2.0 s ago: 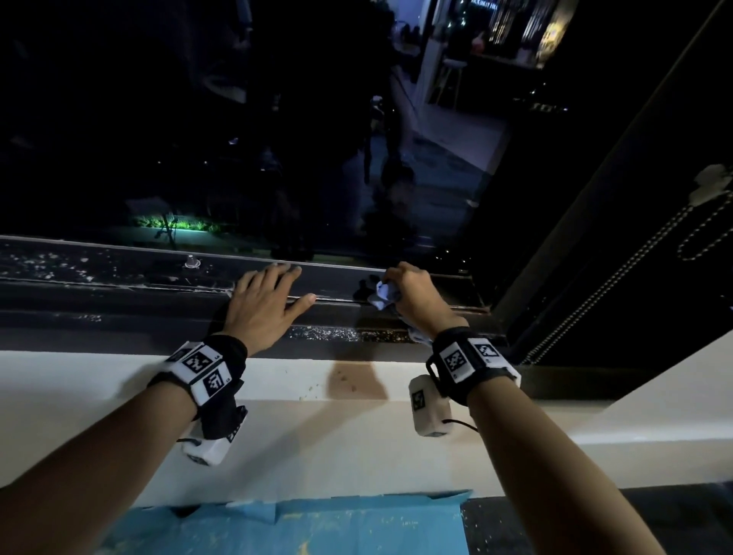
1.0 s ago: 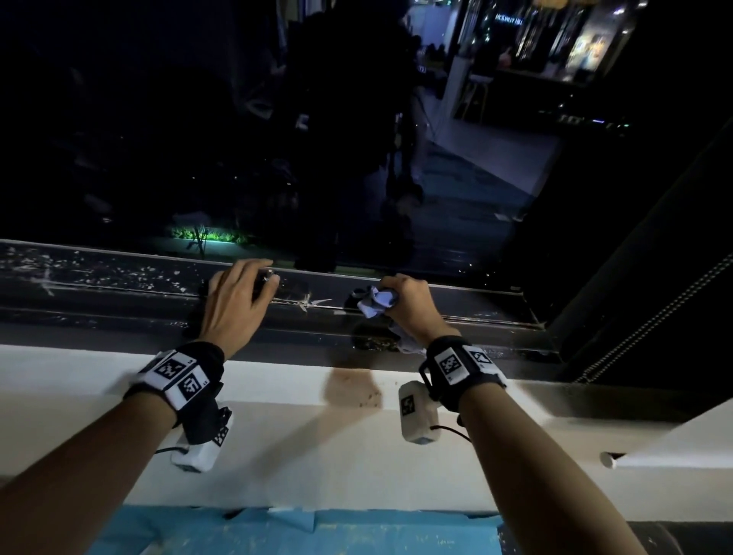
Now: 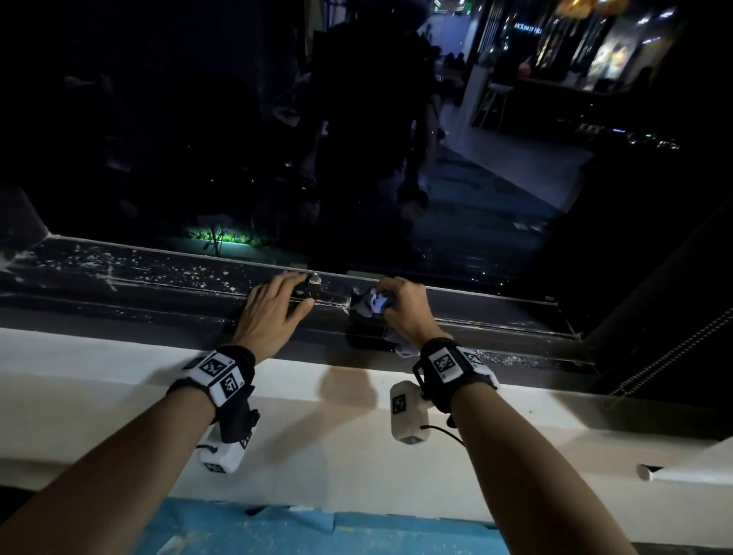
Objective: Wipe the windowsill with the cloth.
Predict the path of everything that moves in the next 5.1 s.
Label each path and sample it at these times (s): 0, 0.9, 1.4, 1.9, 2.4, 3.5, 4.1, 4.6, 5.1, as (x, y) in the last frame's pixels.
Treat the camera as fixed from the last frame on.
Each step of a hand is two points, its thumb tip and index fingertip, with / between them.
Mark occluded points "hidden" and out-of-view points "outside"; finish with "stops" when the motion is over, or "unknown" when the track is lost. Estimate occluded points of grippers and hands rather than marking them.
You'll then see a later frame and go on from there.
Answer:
light blue cloth: (376, 306) (397, 303) (359, 307) (356, 302) (390, 310) (353, 294) (478, 308) (460, 304) (536, 317)
left hand: (311, 300)/(303, 275) (310, 303)/(302, 276) (313, 305)/(302, 276) (312, 304)/(301, 277) (314, 305)/(302, 275) (316, 300)/(302, 280) (372, 310)/(356, 274) (372, 321)/(359, 289) (373, 320)/(358, 291)
right hand: (386, 309)/(376, 301) (406, 296)/(386, 288) (380, 316)/(366, 313) (358, 312)/(359, 293) (397, 310)/(383, 295) (366, 319)/(361, 281) (494, 311)/(482, 299) (462, 318)/(454, 293) (546, 321)/(536, 309)

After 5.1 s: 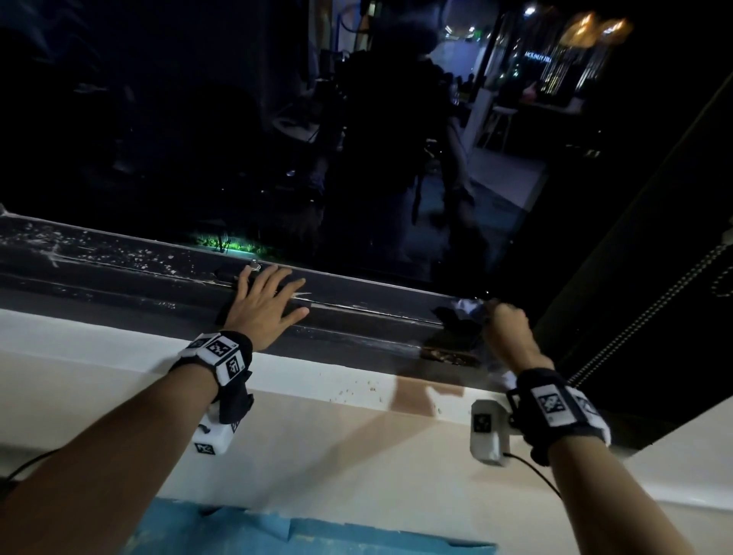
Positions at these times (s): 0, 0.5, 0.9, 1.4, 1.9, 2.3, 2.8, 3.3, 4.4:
light blue cloth: (475, 315) (443, 317) (478, 308) (496, 325) (407, 295) (310, 279) (303, 285) (296, 292) (182, 290)
left hand: (306, 308)/(300, 281) (309, 310)/(301, 284) (309, 310)/(301, 285) (308, 308)/(301, 281) (266, 285)/(266, 255) (178, 265)/(185, 239) (130, 277)/(148, 250) stops
right hand: (483, 319)/(478, 307) (451, 346)/(442, 314) (488, 332)/(479, 301) (504, 306)/(500, 300) (389, 299)/(400, 292) (304, 298)/(305, 274) (283, 309)/(299, 298) (294, 316)/(291, 279) (185, 283)/(186, 267)

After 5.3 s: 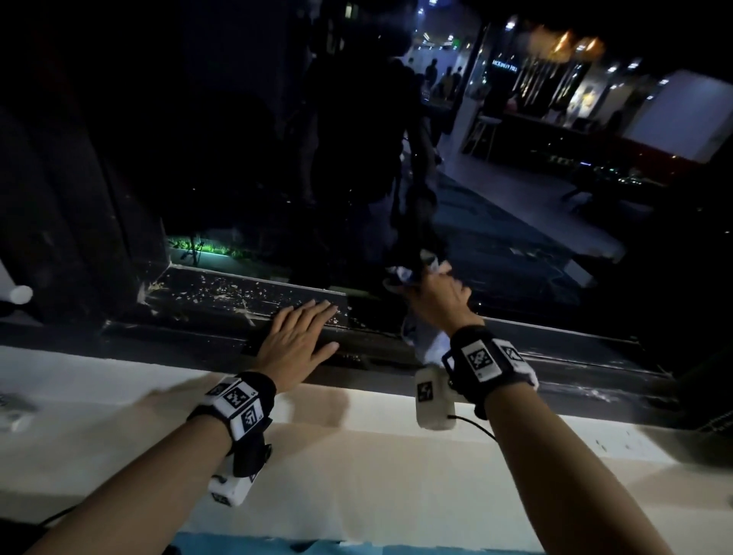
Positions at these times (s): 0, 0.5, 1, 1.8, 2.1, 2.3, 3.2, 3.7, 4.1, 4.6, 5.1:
light blue cloth: (421, 309) (363, 315) (387, 317) (360, 331) (381, 321) (372, 318) (168, 285) (186, 276) (206, 260) (236, 297) (227, 286)
left hand: (337, 342)/(333, 306) (330, 343)/(328, 312) (335, 348)/(332, 307) (328, 342)/(333, 303) (366, 306)/(370, 287) (379, 287)/(376, 272) (193, 268)/(190, 253) (195, 266)/(205, 260) (196, 262)/(213, 247) (233, 298)/(243, 284) (220, 283)/(232, 266)
right hand: (405, 289)/(412, 276) (378, 328)/(364, 307) (375, 323)/(369, 303) (378, 340)/(352, 324) (387, 300)/(380, 279) (385, 253)/(361, 280) (384, 316)/(381, 306) stops

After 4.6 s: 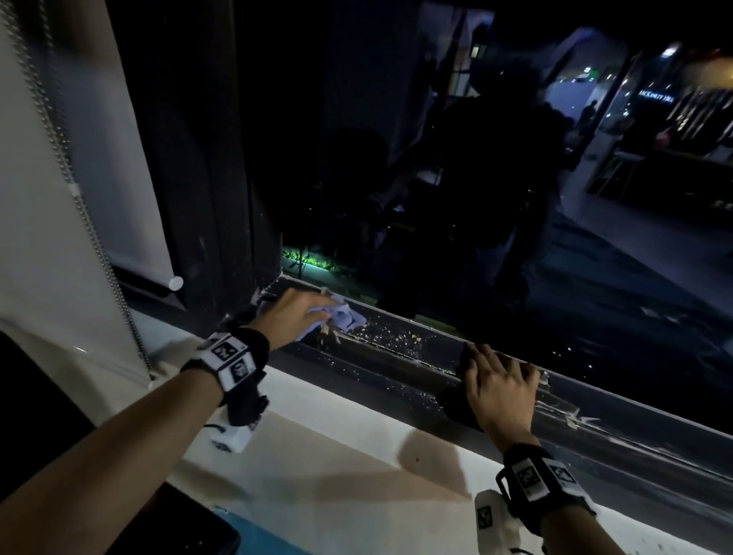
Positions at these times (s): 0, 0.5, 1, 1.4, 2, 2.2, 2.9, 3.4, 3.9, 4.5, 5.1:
light blue cloth: (330, 314) (324, 302) (262, 296) (256, 287) (259, 287) (260, 300) (310, 302) (307, 309) (315, 316) (310, 328) (322, 332)
left hand: (328, 314)/(338, 302) (319, 298)/(331, 285) (291, 282)/(295, 272) (286, 285)/(299, 270) (291, 282)/(298, 275) (320, 274)/(304, 275) (314, 281)/(308, 278) (321, 302)/(320, 279) (328, 301)/(334, 281) (316, 324)/(332, 312) (345, 328)/(353, 318)

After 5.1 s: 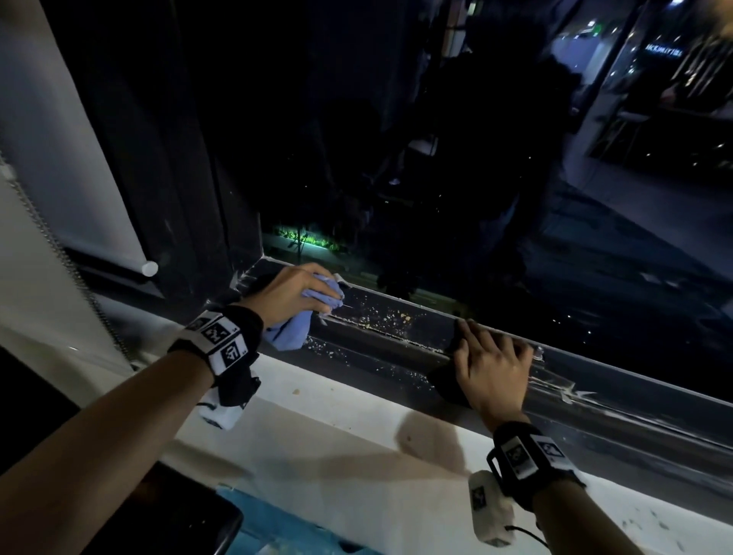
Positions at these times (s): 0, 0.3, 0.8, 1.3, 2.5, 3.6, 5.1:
light blue cloth: (304, 314) (336, 322) (338, 322) (357, 330) (371, 354) (379, 343) (366, 339)
left hand: (328, 308)/(337, 298) (370, 321)/(369, 316) (375, 325)/(374, 319) (378, 302)/(382, 296) (386, 318)/(399, 311) (402, 331)/(406, 310) (399, 328)/(407, 322)
right hand: (466, 341)/(465, 322) (466, 340)/(465, 322) (464, 341)/(465, 324) (495, 334)/(495, 317) (502, 339)/(501, 352) stops

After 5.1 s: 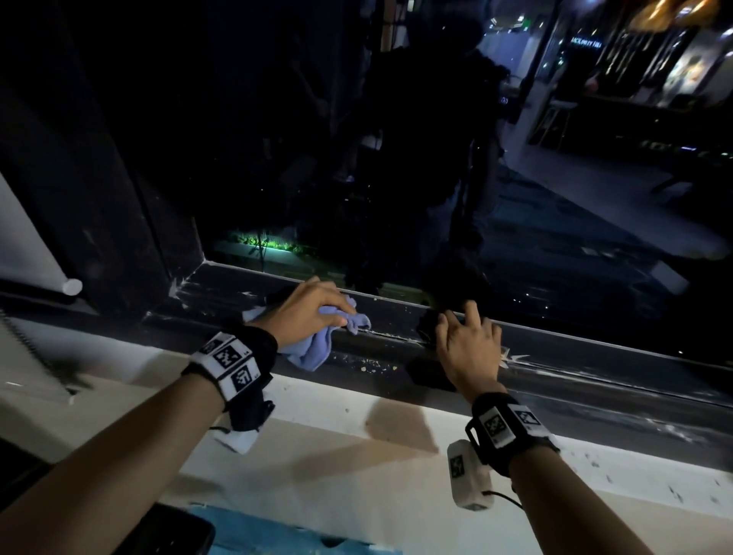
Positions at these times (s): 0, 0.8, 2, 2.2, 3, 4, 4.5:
light blue cloth: (315, 332) (345, 339) (384, 351) (383, 354) (351, 345) (301, 317) (338, 315)
left hand: (345, 317)/(353, 311) (380, 329)/(379, 327) (424, 338)/(424, 336) (421, 340)/(417, 342) (395, 331)/(389, 334) (318, 291)/(316, 277) (351, 284)/(357, 279)
right hand: (441, 317)/(444, 329) (442, 319)/(446, 330) (479, 334)/(471, 318) stops

